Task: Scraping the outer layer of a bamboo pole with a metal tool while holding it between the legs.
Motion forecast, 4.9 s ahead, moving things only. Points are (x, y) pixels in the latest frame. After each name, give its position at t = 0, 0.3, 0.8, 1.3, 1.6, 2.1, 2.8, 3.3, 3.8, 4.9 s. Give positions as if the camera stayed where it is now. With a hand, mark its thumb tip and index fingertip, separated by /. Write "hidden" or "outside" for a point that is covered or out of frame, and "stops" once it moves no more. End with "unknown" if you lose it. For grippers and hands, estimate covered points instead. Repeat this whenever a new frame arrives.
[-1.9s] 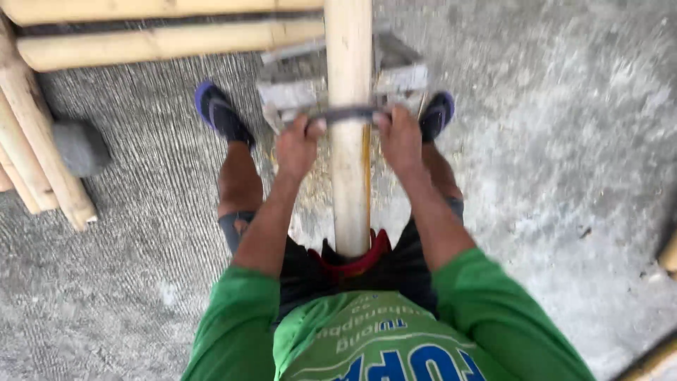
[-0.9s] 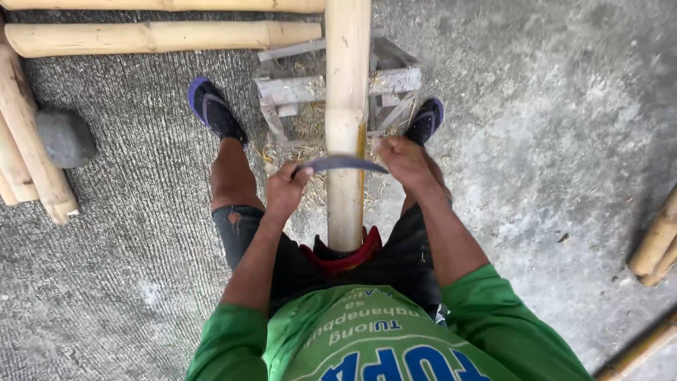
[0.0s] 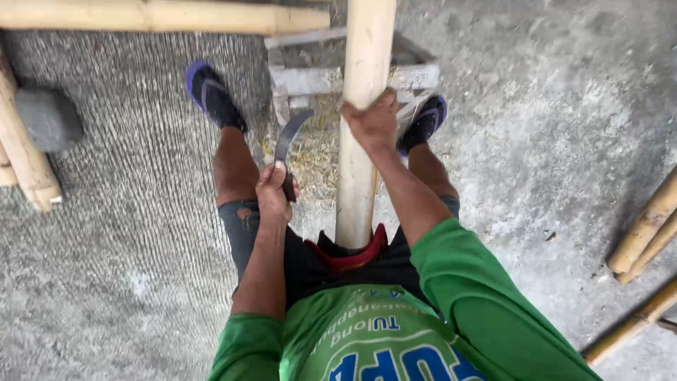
curved metal knife: (284, 143) (285, 143) (287, 140) (340, 85) (344, 94) (342, 102) (352, 74) (344, 96) (342, 142) (303, 162)
left hand: (280, 163)/(283, 167) (281, 162)/(285, 168) (283, 162)/(285, 170) (314, 106)/(305, 105) (321, 104)/(309, 98) (322, 112)/(315, 110) (329, 85)/(319, 83) (324, 99)/(314, 98) (322, 163)/(321, 157) (300, 190)/(298, 194)
right hand: (337, 111)/(392, 94) (358, 105)/(379, 95) (379, 63)/(395, 79) (404, 94)/(407, 69) (391, 115)/(389, 109) (391, 101)/(388, 99) (388, 91)/(388, 83) (396, 94)/(395, 86) (343, 205)/(373, 181) (343, 208)/(360, 189)

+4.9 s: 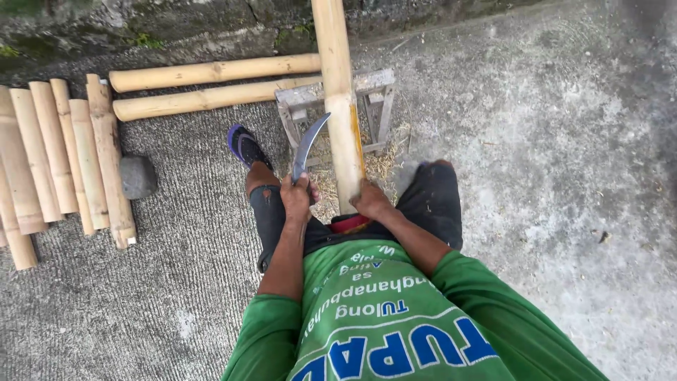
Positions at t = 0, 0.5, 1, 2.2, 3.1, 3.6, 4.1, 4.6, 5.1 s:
curved metal knife: (304, 148) (296, 144) (297, 137) (292, 124) (311, 76) (331, 89) (324, 72) (318, 72) (340, 86)
long bamboo pole: (341, 108) (340, 108) (341, 117) (340, 94) (334, 109) stops
left hand: (305, 173)/(304, 177) (302, 166)/(302, 170) (301, 159)/(302, 164) (298, 157)/(299, 160) (297, 101)/(297, 104) (305, 85)/(308, 89) (312, 86)/(311, 91) (313, 90)/(311, 89) (317, 80)/(312, 84)
right hand: (350, 201)/(363, 183) (345, 193)/(358, 172) (340, 187)/(354, 170) (338, 186)/(364, 156) (328, 154)/(360, 145) (326, 158)/(354, 150) stops

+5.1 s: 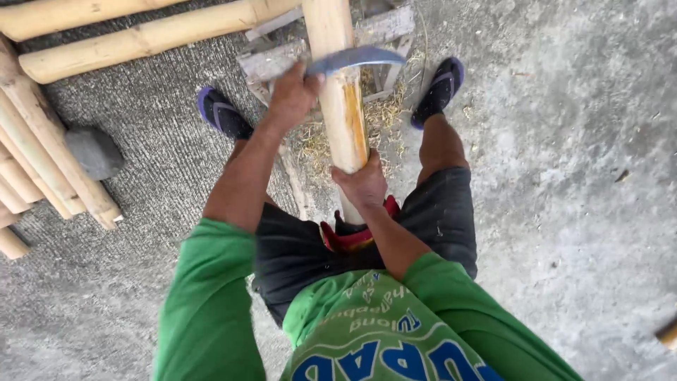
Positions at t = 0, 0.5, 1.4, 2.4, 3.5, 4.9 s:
curved metal knife: (345, 58) (318, 22) (328, 45) (311, 36) (334, 41) (346, 57)
left hand: (309, 55)/(301, 53) (305, 57)/(308, 59) (304, 59)/(300, 57) (313, 67)/(313, 69) (309, 62)/(306, 59) (308, 64)/(311, 67)

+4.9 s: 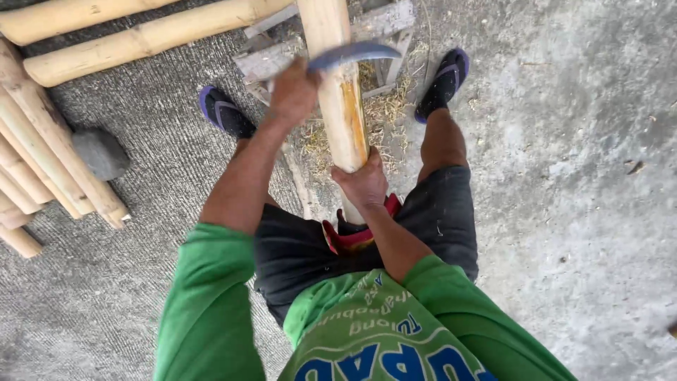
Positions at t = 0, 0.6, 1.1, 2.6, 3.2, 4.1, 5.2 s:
curved metal knife: (343, 54) (344, 51) (309, 25) (331, 47) (328, 51) (315, 36) (343, 57)

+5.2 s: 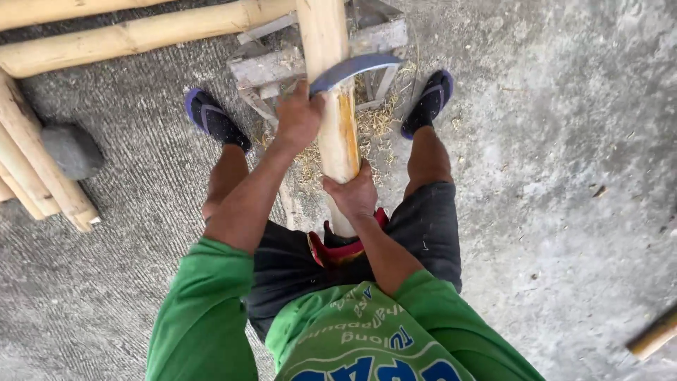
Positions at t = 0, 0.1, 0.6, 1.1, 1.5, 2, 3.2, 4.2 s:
curved metal knife: (343, 70) (331, 49) (332, 53) (327, 55) (349, 73) (354, 97) (341, 81) (335, 94)
left hand: (309, 79)/(305, 78) (312, 75)/(309, 76) (315, 80)/(311, 80) (312, 81)/(309, 81) (316, 84)/(314, 89) (322, 92)/(319, 94) (327, 91)/(322, 97) (320, 94)/(314, 94)
right hand: (325, 180)/(364, 157) (326, 180)/(364, 159) (326, 181)/(365, 160) (326, 182)/(363, 163) (327, 182)/(365, 160) (327, 180)/(366, 159) (388, 72)/(401, 58) (372, 79)/(383, 82)

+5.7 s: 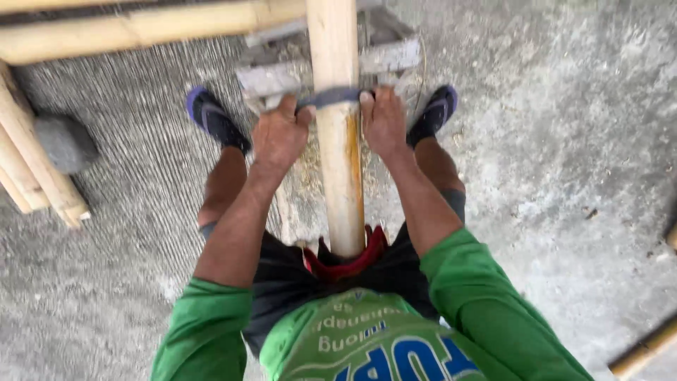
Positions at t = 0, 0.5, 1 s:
curved metal knife: (332, 95) (328, 103) (327, 80)
right hand: (364, 86)/(372, 85) (364, 96)/(372, 99) (367, 75)/(379, 75)

